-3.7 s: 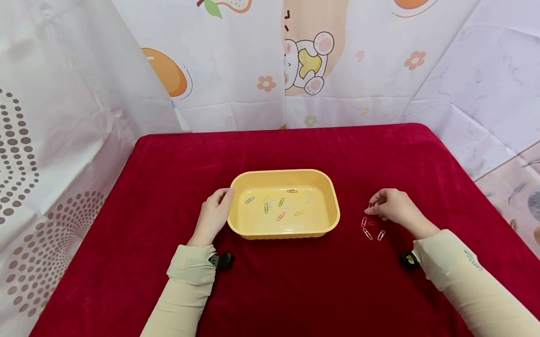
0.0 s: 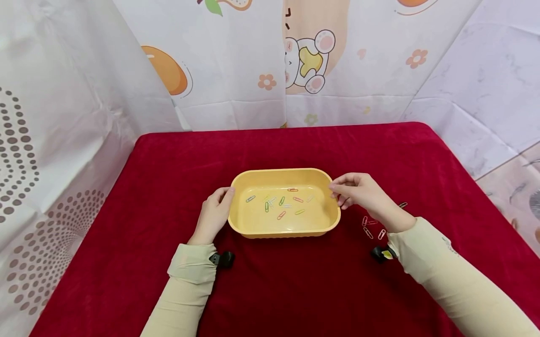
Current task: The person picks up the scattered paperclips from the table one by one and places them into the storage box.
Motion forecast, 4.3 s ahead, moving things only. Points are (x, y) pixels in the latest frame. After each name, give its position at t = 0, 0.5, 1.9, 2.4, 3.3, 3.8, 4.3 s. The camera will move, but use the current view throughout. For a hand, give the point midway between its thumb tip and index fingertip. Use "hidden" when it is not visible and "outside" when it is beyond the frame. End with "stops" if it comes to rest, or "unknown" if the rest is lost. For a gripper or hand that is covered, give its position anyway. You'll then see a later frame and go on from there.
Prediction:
pink paperclip: (364, 221) (364, 221) (364, 221) (361, 219) (350, 204) (343, 204) (333, 205)
right hand: (329, 189) (347, 200) (364, 226) (361, 222) (351, 203) (344, 200) (333, 202)

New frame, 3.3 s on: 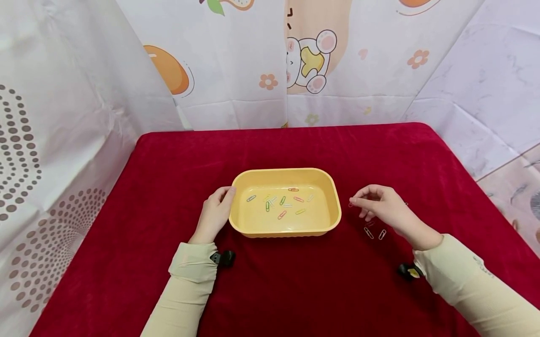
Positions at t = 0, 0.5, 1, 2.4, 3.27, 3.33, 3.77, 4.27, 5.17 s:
pink paperclip: (351, 204) (344, 204) (334, 205) (313, 220) stops
yellow paperclip: (369, 232) (369, 232) (369, 232) (369, 232) (369, 233) (369, 233) (366, 231) (363, 226) (342, 212)
right hand: (352, 203) (345, 200) (334, 202) (351, 213) (367, 232) (367, 232) (367, 234) (363, 234) (341, 209)

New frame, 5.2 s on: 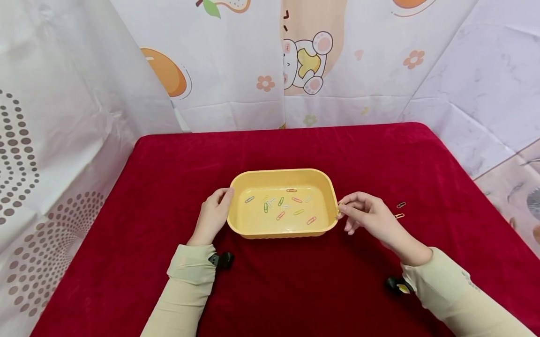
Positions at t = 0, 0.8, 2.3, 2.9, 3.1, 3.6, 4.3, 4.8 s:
yellow paperclip: (340, 212) (308, 203) (285, 211) (288, 221) stops
right hand: (338, 209) (307, 204) (283, 211) (303, 208) (319, 209) (357, 220) (378, 242) (380, 240)

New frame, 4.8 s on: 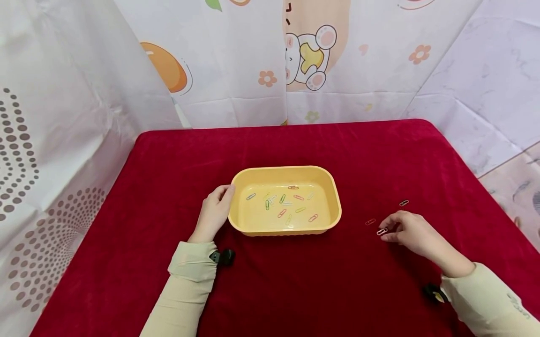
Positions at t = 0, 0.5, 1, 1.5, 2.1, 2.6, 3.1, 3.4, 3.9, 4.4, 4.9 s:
white paperclip: (381, 231) (379, 233) (375, 226) (367, 216) (352, 203) (336, 192) (309, 190) (291, 190) (269, 198) hidden hidden
right hand: (382, 239) (381, 240) (380, 234) (369, 221) (351, 206) (335, 195) (308, 193) (290, 194) (267, 200) (258, 201) (257, 202)

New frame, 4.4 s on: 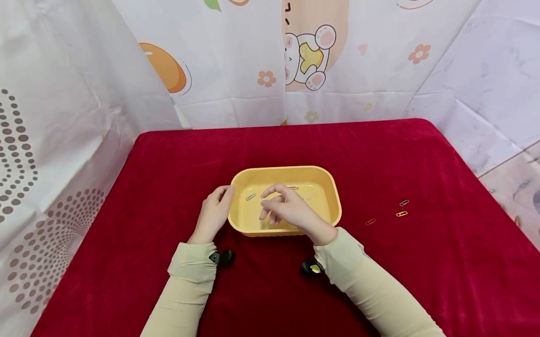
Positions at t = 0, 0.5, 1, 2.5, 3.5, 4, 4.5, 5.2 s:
red paperclip: (370, 222) (370, 222) (370, 222) (370, 222) (370, 222) (368, 219) (363, 215) (350, 194)
right hand: (258, 202) (257, 202) (270, 193) (362, 210) (371, 226) (369, 223) (365, 220) (350, 198)

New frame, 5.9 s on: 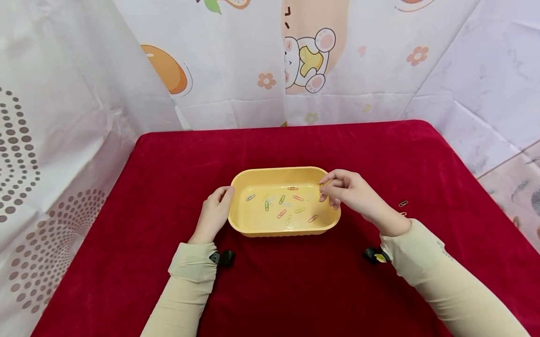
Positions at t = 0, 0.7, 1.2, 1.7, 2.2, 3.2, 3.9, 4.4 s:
red paperclip: (321, 185) (286, 185) (265, 191) (259, 194) (254, 213) stops
right hand: (321, 189) (284, 187) (263, 193) (256, 195) (258, 193) (319, 183) (360, 189) (386, 196)

